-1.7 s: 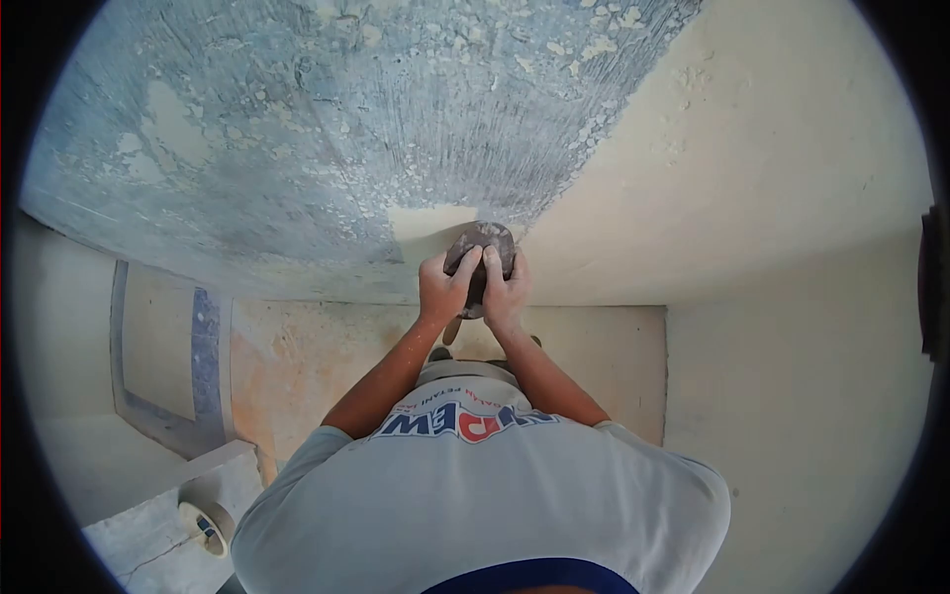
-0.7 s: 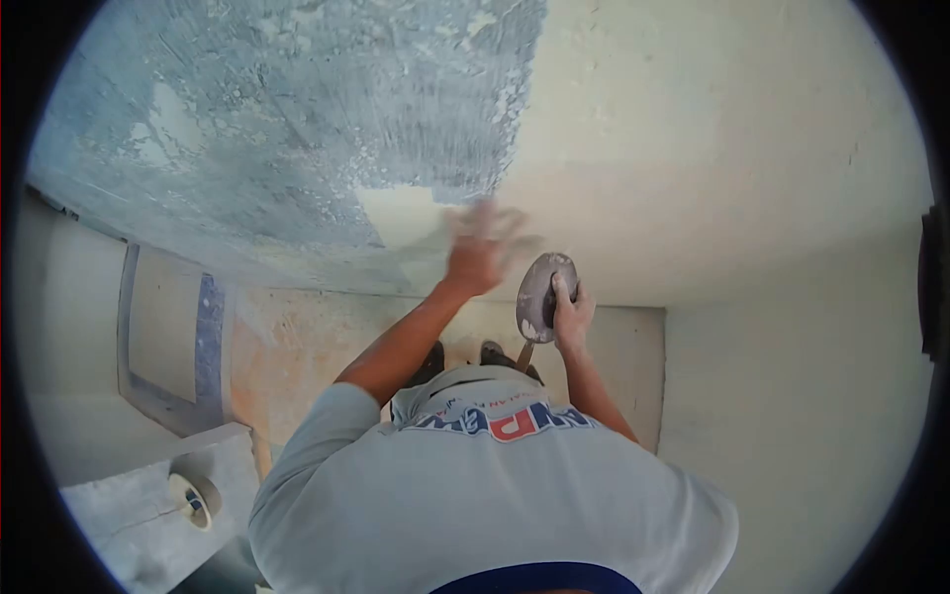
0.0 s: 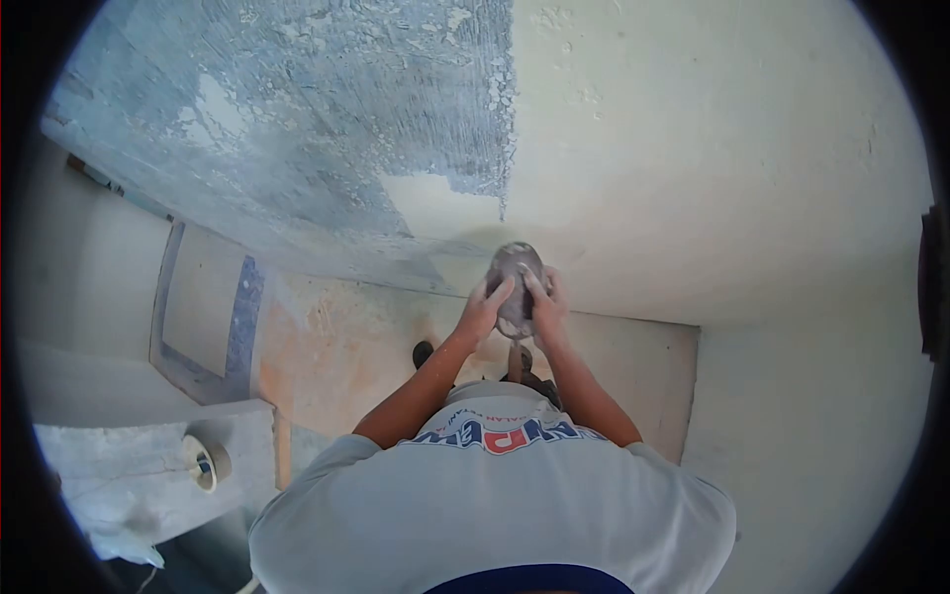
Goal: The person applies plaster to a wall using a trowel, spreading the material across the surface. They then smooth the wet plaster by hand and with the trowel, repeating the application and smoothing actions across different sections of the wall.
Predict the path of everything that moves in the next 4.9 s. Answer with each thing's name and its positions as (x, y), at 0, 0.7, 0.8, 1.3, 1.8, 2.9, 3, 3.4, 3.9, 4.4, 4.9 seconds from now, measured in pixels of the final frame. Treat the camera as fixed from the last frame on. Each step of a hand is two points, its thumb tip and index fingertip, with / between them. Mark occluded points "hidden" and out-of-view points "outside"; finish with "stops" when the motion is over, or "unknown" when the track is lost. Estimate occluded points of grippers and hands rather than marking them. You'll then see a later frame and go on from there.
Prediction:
oval metal trowel with wooden handle: (515, 291) (431, 250) (437, 247) (446, 238) (450, 236) (443, 226) (444, 232) (443, 218) (438, 226) (435, 233) (431, 225)
left hand: (505, 280)/(507, 273) (429, 232)/(439, 232) (435, 228)/(443, 230) (443, 221)/(448, 225) (446, 224)/(452, 225) (442, 215)/(444, 218) (442, 219)/(445, 222) (440, 209)/(443, 210) (437, 213)/(440, 214) (436, 220)/(439, 222) (432, 212)/(434, 215)
right hand: (530, 276)/(533, 271) (439, 236)/(445, 233) (447, 232)/(450, 230) (455, 224)/(456, 226) (460, 224)/(460, 227) (454, 219)/(457, 227) (454, 219)/(456, 227) (452, 210)/(454, 217) (449, 214)/(453, 222) (446, 219)/(449, 226) (441, 211)/(444, 220)

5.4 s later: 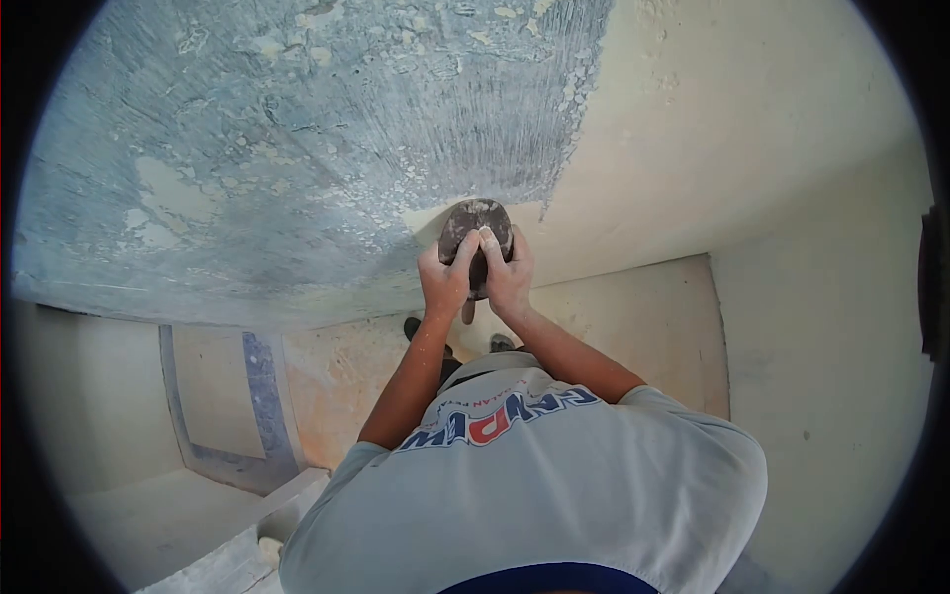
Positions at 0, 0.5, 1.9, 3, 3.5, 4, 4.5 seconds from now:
oval metal trowel with wooden handle: (475, 248) (475, 255) (479, 242) (500, 234) (503, 245) (494, 252) (502, 246)
left hand: (471, 239)/(470, 240) (471, 241)/(470, 243) (473, 235)/(474, 233) (497, 222)/(497, 222) (499, 235)/(498, 233) (487, 239)/(487, 240) (494, 232)/(492, 237)
right hand: (486, 235)/(488, 244) (486, 240)/(486, 247) (490, 232)/(492, 239) (511, 221)/(513, 227) (514, 228)/(515, 235) (503, 238)/(509, 245) (510, 234)/(512, 238)

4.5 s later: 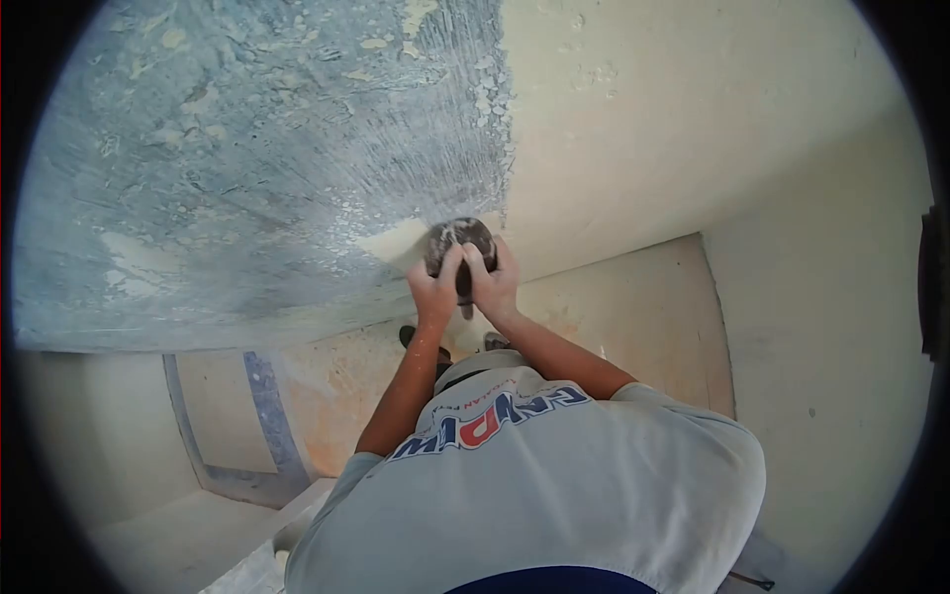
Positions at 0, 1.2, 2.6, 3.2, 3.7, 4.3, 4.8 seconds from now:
oval metal trowel with wooden handle: (462, 260) (586, 280) (441, 282) (435, 279) (434, 274) (438, 282) (435, 272)
left hand: (451, 247)/(452, 252) (474, 265)/(492, 229) (434, 267)/(436, 263) (430, 263)/(433, 262) (427, 261)/(428, 257) (432, 266)/(432, 266) (428, 259)/(429, 257)
right hand: (468, 248)/(472, 251) (604, 265)/(596, 263) (447, 268)/(457, 235) (445, 266)/(445, 240) (442, 262)/(444, 234) (444, 267)/(444, 242) (439, 259)/(441, 233)

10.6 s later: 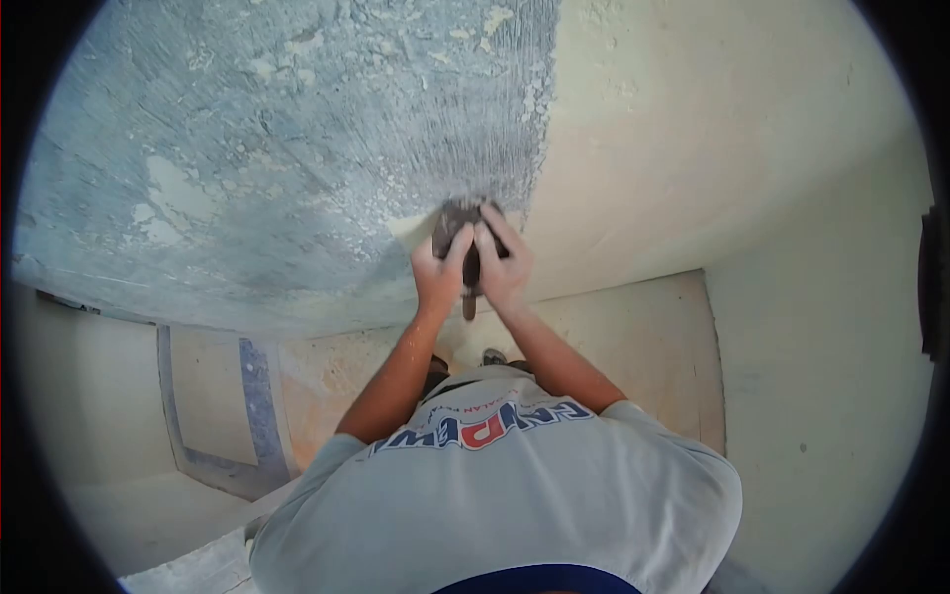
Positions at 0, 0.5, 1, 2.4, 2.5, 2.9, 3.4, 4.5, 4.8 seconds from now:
oval metal trowel with wooden handle: (471, 245) (601, 266) (523, 306) (449, 277) (450, 275) (448, 271) (443, 259) (437, 251) (440, 250)
left hand: (466, 231)/(464, 223) (474, 237)/(468, 198) (482, 333)/(485, 325) (442, 260)/(448, 259) (443, 257)/(449, 259) (441, 255)/(447, 257) (436, 245)/(439, 247) (430, 236)/(435, 236) (434, 238)/(439, 237)
right hand: (482, 232)/(486, 210) (626, 251)/(634, 234) (536, 297)/(539, 275) (454, 257)/(461, 252) (456, 255)/(462, 251) (454, 254)/(460, 249) (450, 243)/(458, 241) stops

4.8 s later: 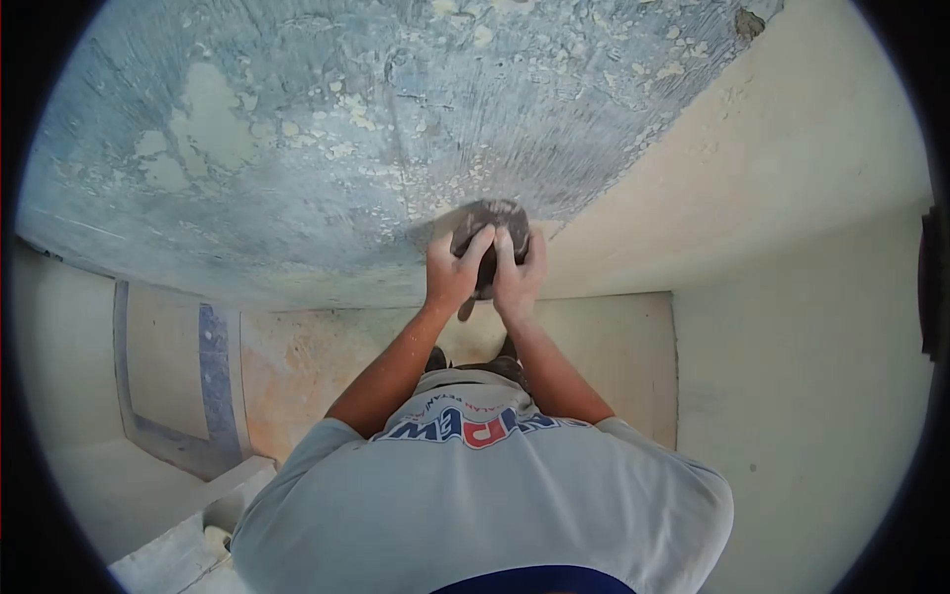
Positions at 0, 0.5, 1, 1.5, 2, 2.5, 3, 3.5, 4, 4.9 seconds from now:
oval metal trowel with wooden handle: (487, 248) (490, 276) (478, 271) (476, 258) (476, 256) (477, 258) (480, 262) (476, 266) (467, 267) (472, 256)
left hand: (486, 235)/(485, 234) (490, 254)/(490, 257) (475, 260)/(475, 264) (470, 246)/(470, 247) (469, 244)/(470, 245) (471, 245)/(471, 245) (476, 246)/(478, 244) (472, 249)/(471, 247) (461, 251)/(461, 254) (469, 243)/(465, 246)
right hand: (499, 239)/(506, 241) (504, 258)/(507, 262) (489, 254)/(493, 256) (486, 243)/(492, 247) (486, 240)/(492, 245) (487, 244)/(493, 249) (492, 242)/(500, 243) (489, 243)/(497, 244) (478, 251)/(485, 253) (482, 243)/(488, 246)

